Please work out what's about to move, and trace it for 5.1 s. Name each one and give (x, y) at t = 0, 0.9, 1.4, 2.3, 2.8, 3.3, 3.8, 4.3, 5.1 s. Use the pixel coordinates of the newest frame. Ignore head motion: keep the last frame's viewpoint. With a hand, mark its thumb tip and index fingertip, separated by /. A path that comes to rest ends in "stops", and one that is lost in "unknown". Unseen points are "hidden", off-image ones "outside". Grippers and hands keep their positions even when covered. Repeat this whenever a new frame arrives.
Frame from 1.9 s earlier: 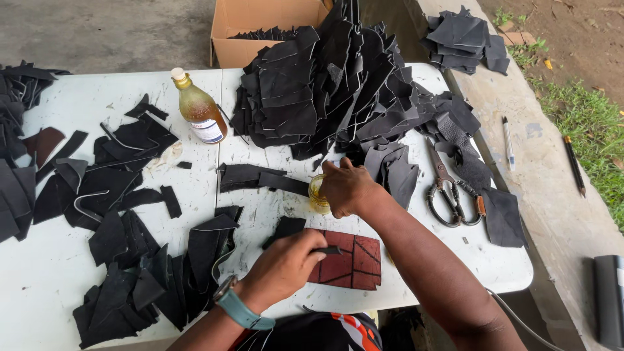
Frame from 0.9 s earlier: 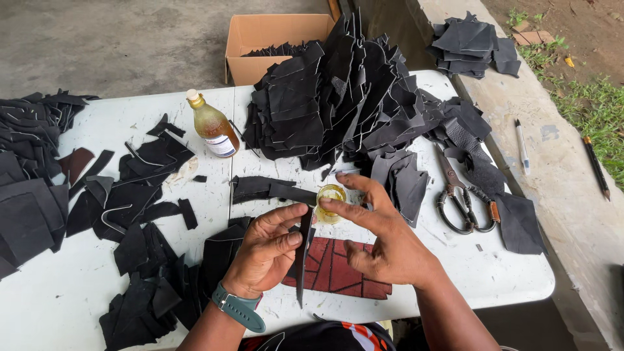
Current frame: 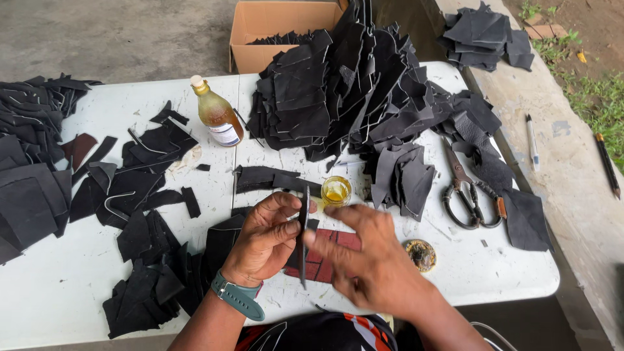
narrow black leather strip: (304, 235) (292, 211) (297, 203) (301, 196) (345, 264) (362, 264) (362, 264) (362, 264) (328, 219)
round glue-stained jar lid: (419, 255) (419, 255) (419, 255) (419, 255) (426, 243) (341, 186) (340, 174) stops
small glass jar of yellow glue: (335, 193) (335, 193) (335, 193) (335, 193) (335, 193) (335, 196) (338, 181) (341, 176) (341, 176)
left hand: (299, 225)/(300, 201) (286, 234)/(285, 197) (294, 222)/(292, 192) (299, 227)/(297, 185) (340, 262)/(351, 250) (336, 215)/(320, 159) (343, 194)/(330, 180) (337, 224)/(336, 212) (322, 223)/(322, 205)
right hand: (341, 268)/(309, 239) (365, 226)/(334, 191) (385, 224)/(348, 208) (357, 295)/(328, 274) (410, 255)/(413, 212) (337, 206)/(329, 150) (316, 189)/(347, 137) (339, 167)/(364, 120) (389, 266)/(385, 225)

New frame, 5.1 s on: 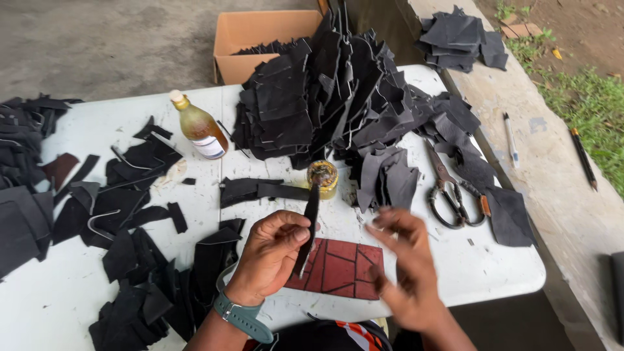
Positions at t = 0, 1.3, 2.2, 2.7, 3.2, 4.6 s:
narrow black leather strip: (308, 229) (298, 230) (291, 271) (287, 252) (287, 233) (286, 256)
left hand: (305, 233)/(305, 214) (290, 260)/(298, 218) (284, 277)/(300, 227) (281, 260)/(289, 215) (282, 261)/(288, 214) (280, 273)/(294, 217)
right hand: (371, 273)/(365, 232) (330, 292)/(313, 275) (339, 243)/(317, 209) (330, 290)/(294, 270) (315, 307)/(286, 295) (335, 277)/(301, 257)

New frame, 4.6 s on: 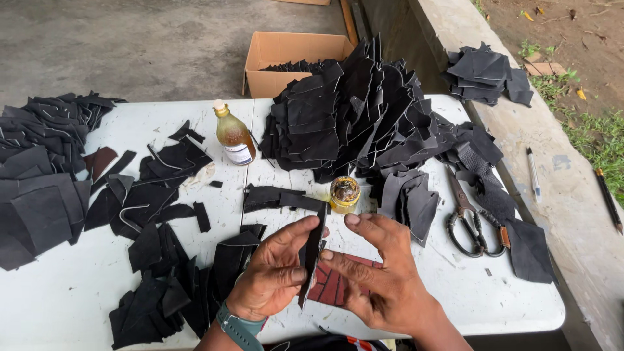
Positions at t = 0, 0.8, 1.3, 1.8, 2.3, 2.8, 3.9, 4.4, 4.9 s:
narrow black leather strip: (313, 254) (331, 248) (333, 245) (340, 252) (338, 249) (330, 261) (316, 268) (312, 267) (311, 268)
rectangular black leather piece: hidden (309, 248) (304, 256) (302, 260) (299, 270) (292, 269) stops
left hand: (304, 272)/(318, 220) (308, 264)/(305, 233) (307, 242)/(296, 224) (299, 261)/(295, 247) (291, 271)/(285, 251) (295, 306)/(300, 245) (287, 290)/(298, 257) (288, 290)/(297, 257) (290, 290)/(293, 246)
right hand: (355, 281)/(326, 257) (333, 264)/(317, 185) (348, 257)/(346, 205) (349, 262)/(360, 230) (343, 256)/(357, 224) (336, 267)/(350, 232) (329, 309)/(326, 248) (321, 307)/(321, 247) (336, 211)/(349, 179)

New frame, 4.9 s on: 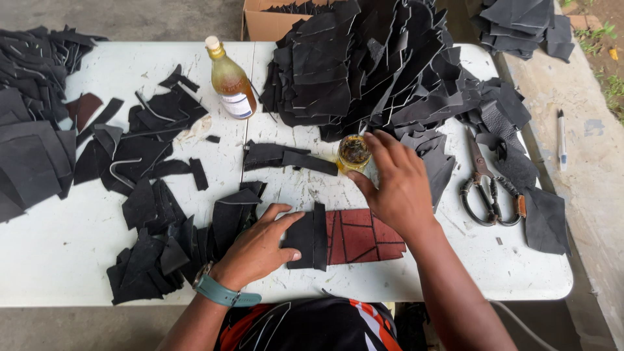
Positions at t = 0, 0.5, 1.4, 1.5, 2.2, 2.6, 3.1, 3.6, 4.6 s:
narrow black leather strip: (320, 236) (326, 237) (314, 263) (317, 262) (341, 220) (337, 216) (336, 209) (335, 205) (332, 210)
rectangular black leather piece: (298, 240) (305, 239) (281, 207) (280, 205) (302, 221) (305, 223) (302, 211) (302, 207) (302, 212)
red template with black line pattern: (355, 236) (355, 236) (365, 237) stops
left hand: (298, 258)/(301, 213) (302, 246)/(298, 214) (277, 206)/(278, 186) (275, 205)/(274, 185) (314, 230)/(312, 204) (316, 229)/(311, 198) (321, 243)/(305, 190) (317, 237)/(306, 192) (320, 243)/(309, 202)
right hand: (352, 178)/(369, 144) (341, 164)/(367, 119) (322, 258)/(336, 216) (314, 273)/(330, 220) (348, 247)/(364, 182) (342, 250)/(369, 182) (340, 245)/(363, 179) (334, 249)/(352, 183) (328, 247)/(343, 186)

